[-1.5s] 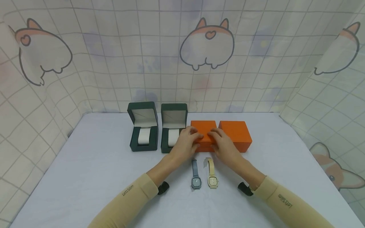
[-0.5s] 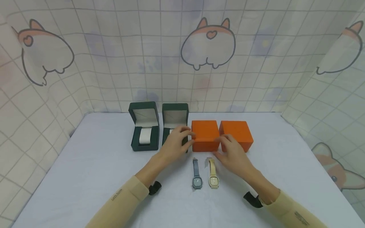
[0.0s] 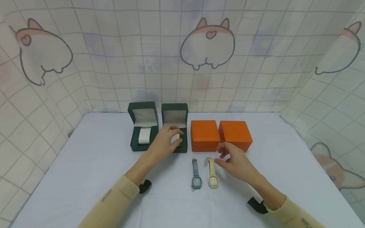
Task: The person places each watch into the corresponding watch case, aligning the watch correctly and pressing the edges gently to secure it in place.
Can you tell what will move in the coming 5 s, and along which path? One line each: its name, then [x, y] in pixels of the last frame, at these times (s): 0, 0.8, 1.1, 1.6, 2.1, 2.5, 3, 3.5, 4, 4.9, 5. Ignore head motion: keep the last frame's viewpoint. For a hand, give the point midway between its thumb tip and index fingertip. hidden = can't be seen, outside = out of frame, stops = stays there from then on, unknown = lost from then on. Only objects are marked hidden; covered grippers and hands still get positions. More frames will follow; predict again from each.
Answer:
pale yellow wristwatch: [213, 181] [213, 181] [213, 181] [213, 181] [213, 182] [213, 181] [213, 181] [213, 178] [212, 170] [211, 167] [211, 165]
left hand: [182, 137] [176, 136] [174, 136] [173, 136] [173, 136] [173, 136] [174, 137] [175, 135] stops
right hand: [214, 154] [211, 160] [210, 163] [211, 167] [210, 173] [209, 174] [210, 173] [210, 170] [209, 162] [208, 160] [208, 158]

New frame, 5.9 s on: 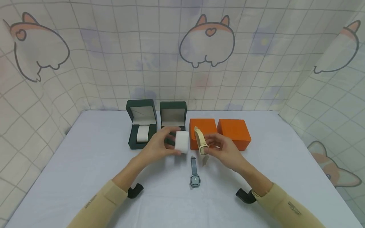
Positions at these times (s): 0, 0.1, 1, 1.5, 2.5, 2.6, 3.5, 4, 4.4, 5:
pale yellow wristwatch: [204, 149] [203, 149] [198, 150] [197, 150] [193, 143] [192, 142] [193, 137] [191, 140] [192, 145] [193, 148]
right hand: [202, 143] [201, 142] [195, 142] [194, 142] [191, 145] [191, 144] [191, 139] [191, 142] stops

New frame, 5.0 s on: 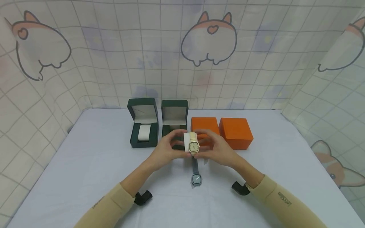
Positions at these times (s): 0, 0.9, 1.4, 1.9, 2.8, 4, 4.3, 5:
pale yellow wristwatch: [194, 147] [193, 148] [193, 146] [192, 145] [192, 141] [187, 140] [185, 139] [176, 134]
white watch cushion: [189, 143] [191, 145] [191, 144] [190, 142] [191, 142] [187, 143] [185, 142] [176, 136]
left hand: [188, 142] [188, 143] [189, 142] [188, 141] [188, 141] [185, 141] [183, 140] [174, 135]

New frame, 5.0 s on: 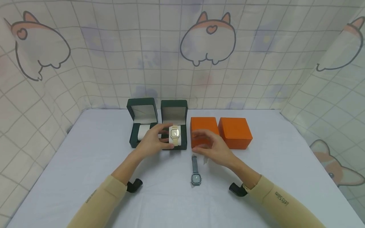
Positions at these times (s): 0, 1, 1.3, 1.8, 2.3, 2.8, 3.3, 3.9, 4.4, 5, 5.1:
left hand: [173, 135] [173, 132] [173, 132] [173, 132] [172, 130] [170, 119] [171, 108] [172, 103] [172, 103] [173, 106] [173, 106]
right hand: [192, 141] [191, 140] [189, 140] [189, 132] [189, 118] [188, 107] [184, 101] [178, 102] [179, 104] stops

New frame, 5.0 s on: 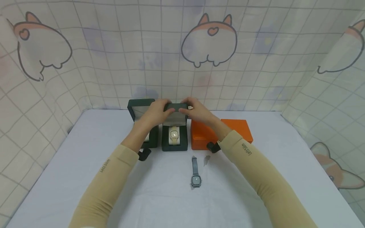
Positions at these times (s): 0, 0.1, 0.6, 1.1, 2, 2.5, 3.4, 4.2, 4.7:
left hand: [173, 107] [173, 107] [173, 109] [173, 111] [174, 115] [174, 117] [174, 120] [173, 122] [173, 123]
right hand: [179, 108] [179, 108] [179, 109] [179, 111] [178, 116] [178, 117] [178, 120] [178, 123] [178, 124]

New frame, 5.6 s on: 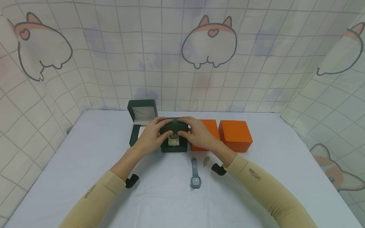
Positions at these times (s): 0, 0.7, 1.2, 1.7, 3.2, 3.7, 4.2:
left hand: [172, 125] [171, 127] [171, 129] [171, 132] [165, 133] [158, 131] [150, 129]
right hand: [177, 126] [176, 127] [175, 129] [175, 131] [182, 135] [189, 143] [195, 152]

